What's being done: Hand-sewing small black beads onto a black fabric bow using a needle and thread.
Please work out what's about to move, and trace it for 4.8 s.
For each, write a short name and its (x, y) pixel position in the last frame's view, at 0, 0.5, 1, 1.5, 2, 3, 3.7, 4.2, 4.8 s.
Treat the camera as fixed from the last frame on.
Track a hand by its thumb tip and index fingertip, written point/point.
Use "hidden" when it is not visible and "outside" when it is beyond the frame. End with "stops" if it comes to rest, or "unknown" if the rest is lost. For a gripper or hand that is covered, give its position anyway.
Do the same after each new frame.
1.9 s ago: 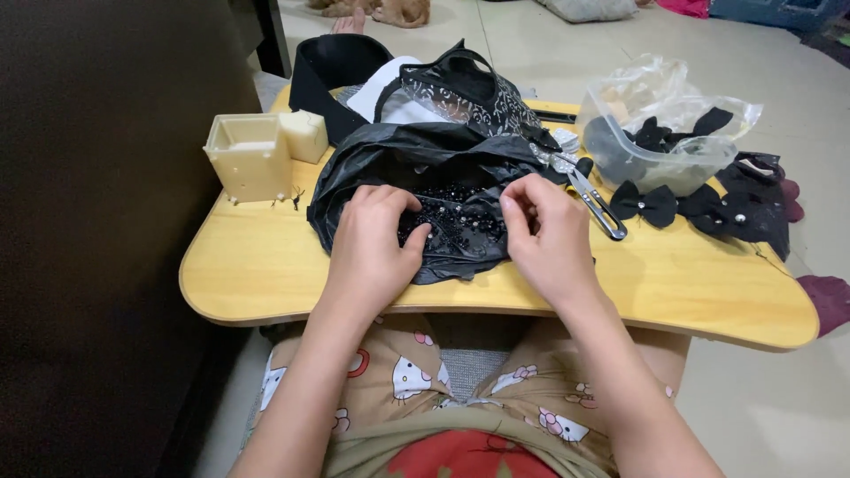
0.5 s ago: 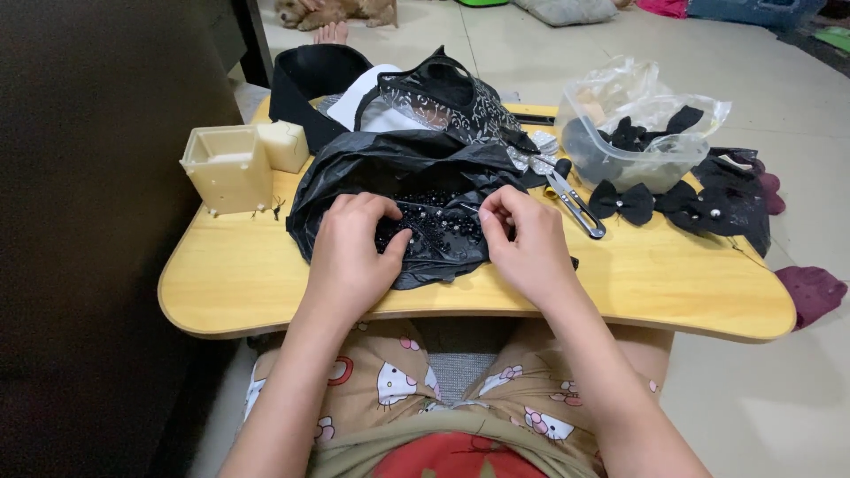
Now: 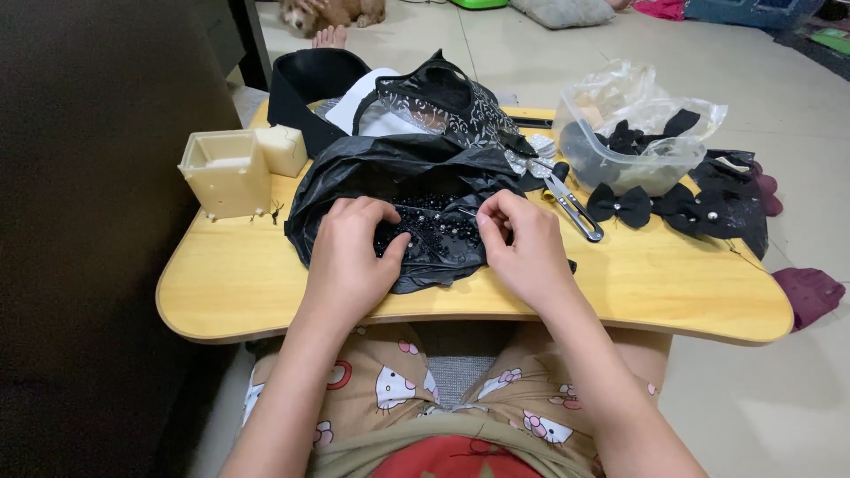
thin sewing needle: (469, 212) (467, 212) (467, 212) (467, 213) (467, 213) (484, 203) hidden hidden (483, 203)
left hand: (402, 239)/(397, 225) (400, 238)/(397, 224) (400, 239)/(397, 224) (401, 238)/(397, 223) (401, 239)/(397, 224) (399, 239)/(397, 223) (398, 233)/(396, 225) (393, 232)/(399, 228) (475, 246)/(486, 235)
right hand: (485, 220)/(477, 224) (485, 221)/(478, 226) (484, 221)/(479, 228) (485, 220)/(478, 227) (485, 221)/(478, 227) (501, 213)/(493, 215) (480, 196)/(474, 199) (484, 200)/(477, 207) (498, 213)/(491, 213)

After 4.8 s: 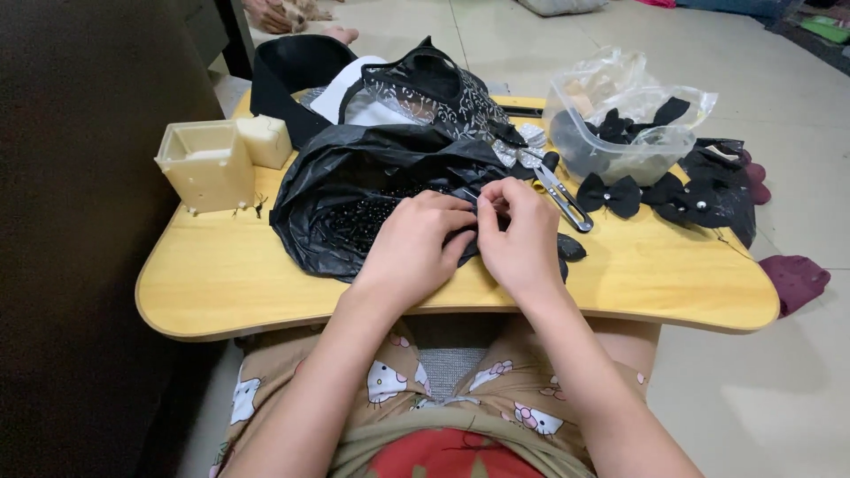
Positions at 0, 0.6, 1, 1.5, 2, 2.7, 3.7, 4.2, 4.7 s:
thin sewing needle: (471, 195) (451, 209) (436, 219) (440, 235) (437, 233) (439, 232) (435, 230) stops
left hand: (464, 237)/(474, 227) (387, 217)/(390, 214) stops
right hand: (487, 205)/(479, 205) (474, 203)/(470, 205) (452, 224)/(445, 222) (458, 245)/(449, 242) (456, 243)/(448, 239) (457, 242)/(448, 235) (455, 242)/(445, 233) stops

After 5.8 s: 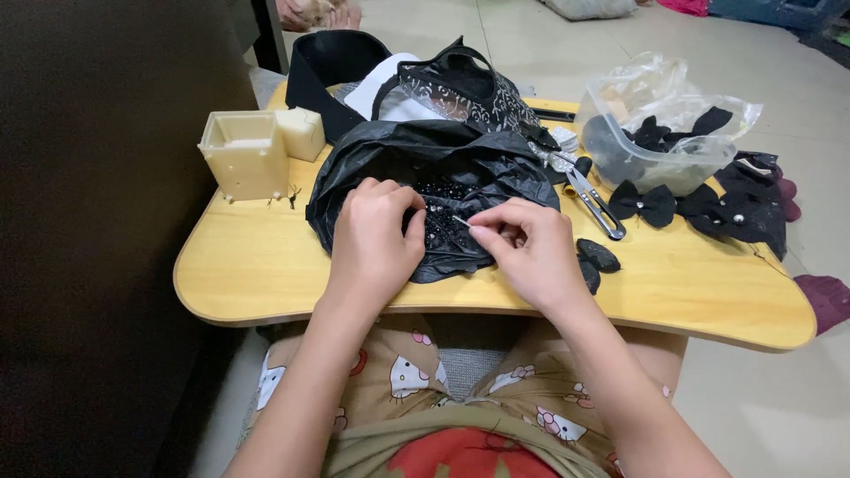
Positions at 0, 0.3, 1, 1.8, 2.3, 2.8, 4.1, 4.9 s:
black fabric bow with beaded edge: (594, 262) (594, 262) (594, 262) (594, 262) (594, 262) (577, 260) (488, 223) (562, 231)
thin sewing needle: (461, 220) (458, 229) (460, 229) (461, 224) (462, 221) hidden hidden (593, 156)
left hand: (418, 215)/(422, 214) (419, 214)/(422, 214) (418, 213)/(422, 213) (418, 216)/(421, 214) (420, 218)/(423, 216) (417, 220)/(422, 216) (454, 204)/(493, 199) (529, 223)/(578, 189)
right hand: (480, 234)/(471, 226) (477, 244)/(467, 237) (481, 242)/(471, 234) (484, 218)/(471, 191) (478, 226)/(467, 227) (602, 144)/(595, 136) (595, 151)/(586, 137) (620, 156)/(607, 142)

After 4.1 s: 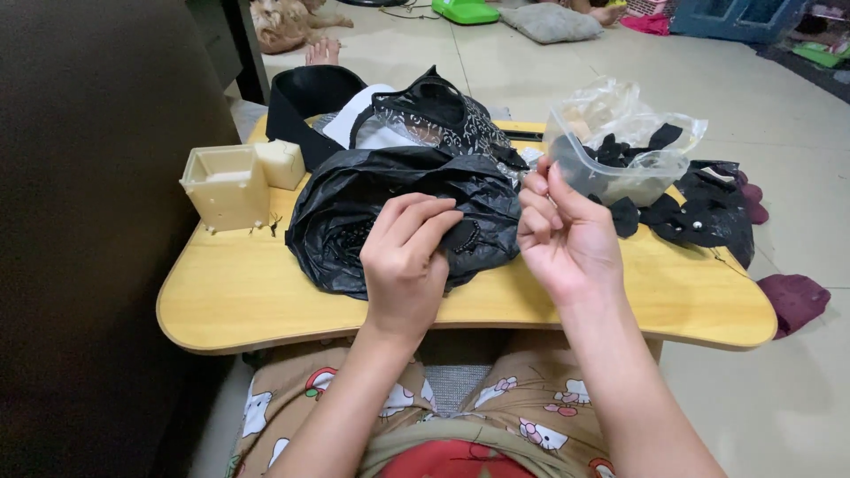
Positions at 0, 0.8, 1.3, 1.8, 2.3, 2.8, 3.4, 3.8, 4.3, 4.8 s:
black fabric bow with beaded edge: (458, 239) (529, 243) (544, 266) stops
thin sewing needle: hidden (557, 171) (500, 213) (450, 251) (452, 255) (451, 256) (450, 255) (447, 250) (444, 245) (454, 233)
left hand: (429, 222)/(465, 215) (503, 236)/(546, 202) (433, 226)/(442, 201) (411, 250)/(414, 239) (412, 251)/(413, 242) (413, 252)/(413, 243) (414, 252)/(414, 243) (414, 253)/(413, 242) (412, 254)/(428, 247) (413, 249)/(411, 240)
right hand: (558, 167)/(549, 154) (581, 170)/(569, 158) (558, 204)/(557, 197) (466, 260)/(459, 255) (472, 267)/(461, 263) (472, 268)/(461, 265) (472, 267)/(460, 262) (465, 267)/(446, 258) (462, 256)/(454, 254) (471, 245)/(462, 239)

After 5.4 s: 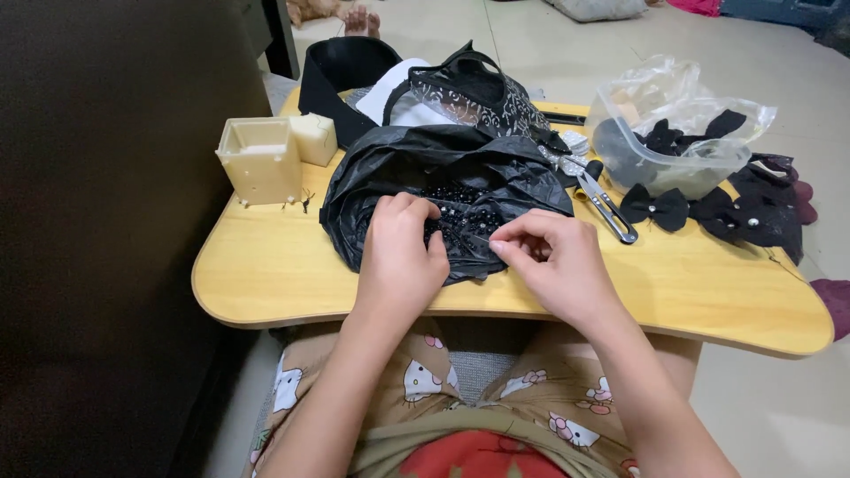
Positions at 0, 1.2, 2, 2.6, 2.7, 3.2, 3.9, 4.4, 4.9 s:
black fabric bow with beaded edge: (597, 257) (597, 257) (597, 257) (456, 288) (484, 280) (490, 278) (498, 256) (489, 242) (489, 226)
thin sewing needle: (483, 238) (481, 226) (520, 202) (602, 183) (606, 183) (585, 200) (554, 225) (523, 229) (508, 237)
left hand: (433, 237)/(436, 222) (436, 239)/(440, 229) (519, 222)/(527, 217) (507, 243)/(512, 255) (506, 247)/(515, 262) (525, 249)/(524, 266) (523, 258)/(513, 232) (512, 236)/(499, 230) (490, 210)/(477, 214)
right hand: (504, 252)/(495, 247) (498, 240)/(494, 230) (524, 218)/(528, 205) (616, 191)/(603, 193) (618, 196)/(607, 198) (531, 242)/(514, 218) (564, 221)/(548, 244) (530, 230)/(517, 246) (517, 243)/(510, 246)

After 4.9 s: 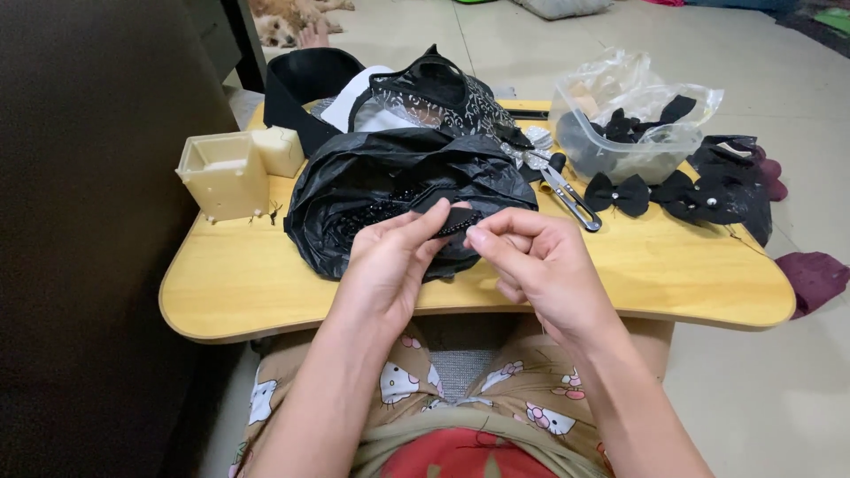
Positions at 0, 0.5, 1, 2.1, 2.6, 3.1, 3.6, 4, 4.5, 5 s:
black fabric bow with beaded edge: (452, 223) (440, 213) (456, 220) (447, 227) (439, 227) (427, 229) (406, 208) (406, 210) (411, 213) (434, 222)
thin sewing needle: (465, 232) (470, 240) (481, 235) (476, 235) (501, 228) (531, 210) (458, 213) (448, 218) (450, 219) hidden
left hand: (447, 207)/(440, 212) (438, 214)/(446, 216) (446, 227)/(457, 226) (476, 246)/(471, 259) (453, 253)/(448, 261) (424, 242)/(420, 247) (433, 220)/(434, 226) (436, 218)/(437, 221) (443, 220)/(441, 224) (458, 234)/(459, 224)
right hand: (474, 237)/(468, 240) (487, 245)/(480, 243) (496, 246)/(489, 247) (486, 249)/(477, 247) (516, 242)/(510, 251) (541, 220)/(539, 217) (467, 214)/(467, 221) (456, 235)/(459, 236) (459, 235)/(463, 238) (458, 216)/(472, 211)

